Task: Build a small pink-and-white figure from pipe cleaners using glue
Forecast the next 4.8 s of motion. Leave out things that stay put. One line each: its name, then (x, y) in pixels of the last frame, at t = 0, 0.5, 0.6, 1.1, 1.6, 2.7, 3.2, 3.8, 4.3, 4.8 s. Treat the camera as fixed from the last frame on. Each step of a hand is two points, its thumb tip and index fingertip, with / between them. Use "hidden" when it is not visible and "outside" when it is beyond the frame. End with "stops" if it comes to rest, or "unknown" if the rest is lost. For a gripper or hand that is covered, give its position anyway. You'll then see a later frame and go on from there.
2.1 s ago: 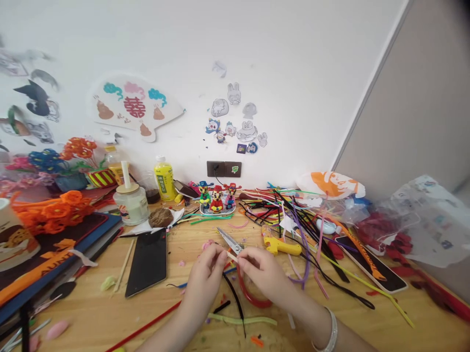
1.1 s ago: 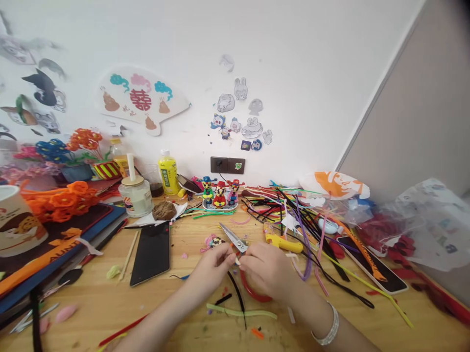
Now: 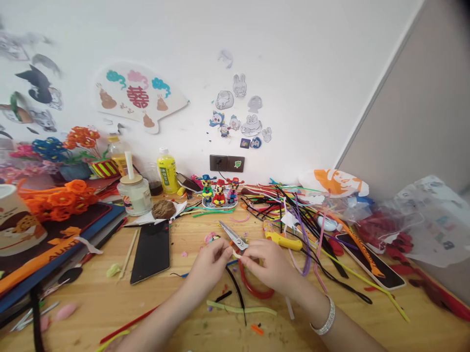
cream pipe cleaner: (237, 256) (248, 233) (246, 220) (218, 221) (240, 215) (262, 224) (253, 219) (246, 214) (244, 208) (253, 239)
left hand: (236, 248)/(231, 261) (230, 242)/(227, 255) (235, 248)/(233, 260) (239, 251)/(237, 262) (238, 252)/(238, 262) (239, 249)/(236, 258) (240, 251)/(235, 263) (243, 253)/(241, 258) (241, 254)/(236, 267) (242, 251)/(238, 265)
right hand: (241, 258)/(244, 269) (240, 250)/(237, 253) (239, 248)/(238, 257) (239, 253)/(239, 262) (240, 251)/(238, 256) (240, 253)/(238, 251) (241, 250)/(236, 254) (241, 247)/(243, 250) (237, 254)/(238, 257) (243, 250)/(244, 253)

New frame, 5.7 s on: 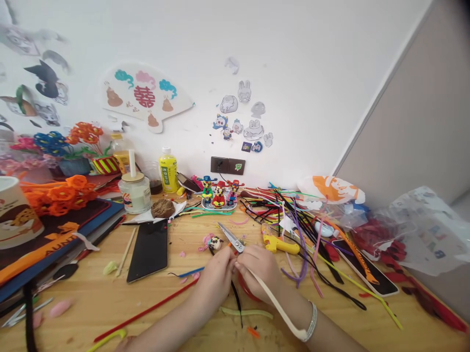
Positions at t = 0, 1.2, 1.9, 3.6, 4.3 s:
cream pipe cleaner: (275, 304) (266, 252) (241, 214) (266, 211) (262, 223)
red-handled scissors: (241, 249) (241, 249) (247, 246) (259, 245) (252, 249)
left hand: (236, 260)/(235, 270) (233, 244)/(228, 255) (214, 213)/(212, 225) (242, 212)/(241, 223) (217, 222)/(213, 232)
right hand: (238, 263)/(236, 274) (244, 263)/(242, 248) (251, 262)/(250, 246) (254, 257)/(252, 242) (258, 257)/(256, 248)

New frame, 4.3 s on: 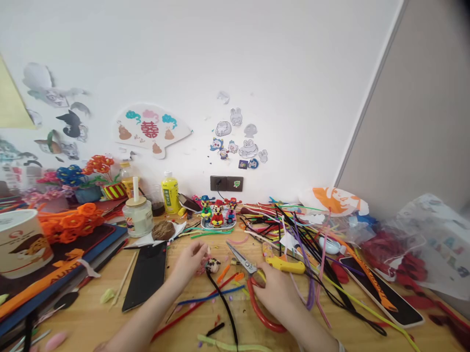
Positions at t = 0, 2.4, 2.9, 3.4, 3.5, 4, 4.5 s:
red-handled scissors: (252, 271) (227, 280) stops
yellow hot glue gun: (283, 264) (265, 271) (267, 272) (268, 274) (268, 281) (254, 292) (253, 291)
pink-and-white pipe cleaner figure: (210, 265) (210, 265) (210, 265) (211, 288) (211, 272) (214, 266) (214, 267)
small cream pipe cleaner coil: (208, 250) (216, 267) (224, 294) hidden hidden hidden hidden
left hand: (213, 243)/(210, 253) (219, 262)/(216, 273) (228, 285)/(225, 300) (220, 275)/(213, 287) (217, 260)/(209, 273) (216, 254)/(210, 267) (216, 256)/(211, 268)

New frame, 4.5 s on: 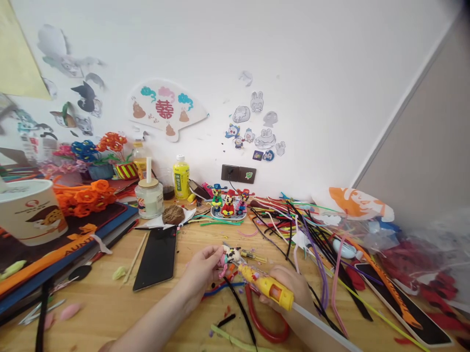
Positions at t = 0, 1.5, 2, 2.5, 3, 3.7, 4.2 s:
yellow hot glue gun: (273, 290) (274, 283) (277, 264) stops
pink-and-white pipe cleaner figure: (230, 259) (229, 258) (232, 261) (245, 293) (248, 276) (258, 279) (259, 279)
small cream pipe cleaner coil: hidden hidden hidden (252, 273) (262, 274) (268, 279) (268, 277)
left hand: (230, 247)/(223, 258) (229, 246)/(222, 259) (234, 248)/(228, 259) (254, 272)/(248, 281) (248, 265)/(242, 268) (253, 272)/(254, 265) (256, 275)/(255, 269)
right hand: (260, 300)/(268, 288) (262, 290)/(270, 284) (276, 265)/(277, 261) (259, 272)/(258, 273) (269, 280)/(263, 277) (284, 300)/(268, 285) (286, 299)/(267, 281)

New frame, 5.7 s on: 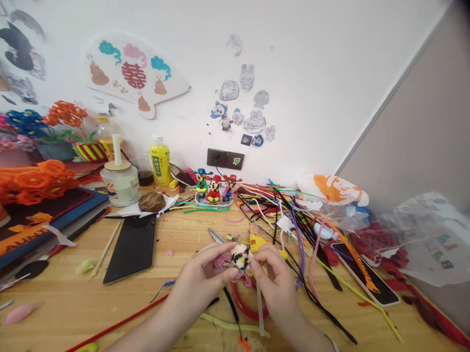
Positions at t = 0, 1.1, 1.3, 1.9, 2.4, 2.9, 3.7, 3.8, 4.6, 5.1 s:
pink-and-white pipe cleaner figure: (239, 261) (209, 239) (208, 244) (215, 247) (219, 239) (232, 250) (232, 253) stops
small yellow lighter: (234, 238) (234, 238) (234, 238) (237, 244) (248, 214) (261, 240) (254, 251) stops
left hand: (243, 271)/(240, 247) (210, 239)/(210, 235) (210, 244)/(210, 238) (214, 252)/(215, 233) (218, 242)/(216, 228) (231, 258)/(227, 236) (233, 262)/(229, 239) (234, 262)/(229, 240) stops
right hand: (254, 261)/(253, 274) (245, 266)/(242, 271) (251, 264)/(249, 271) (247, 249)/(237, 241) (251, 227)/(246, 218) (258, 246)/(252, 248) (253, 258)/(253, 266) (252, 259)/(252, 266) (251, 264)/(252, 266) (254, 263)/(253, 261)

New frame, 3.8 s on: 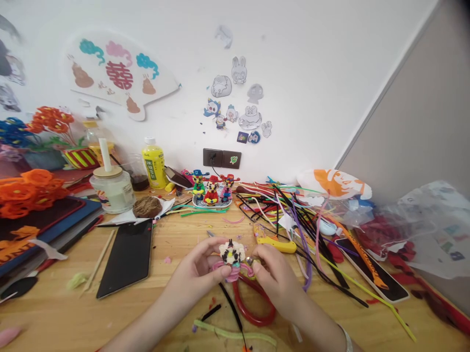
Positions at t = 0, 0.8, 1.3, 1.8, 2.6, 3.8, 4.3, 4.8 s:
pink-and-white pipe cleaner figure: (232, 259) (233, 261) (232, 262) (234, 265) (236, 269) (234, 266) stops
left hand: (233, 269)/(228, 244) (235, 273)/(230, 247) (234, 273)/(231, 247) (235, 273)/(234, 246) (237, 275)/(239, 250) (233, 272)/(233, 248) stops
right hand: (254, 263)/(254, 270) (253, 269)/(253, 270) (255, 267)/(254, 265) (258, 261)/(258, 263) (258, 262)/(257, 262) (258, 263)/(258, 266) (259, 268)/(258, 270) (258, 267)/(258, 265)

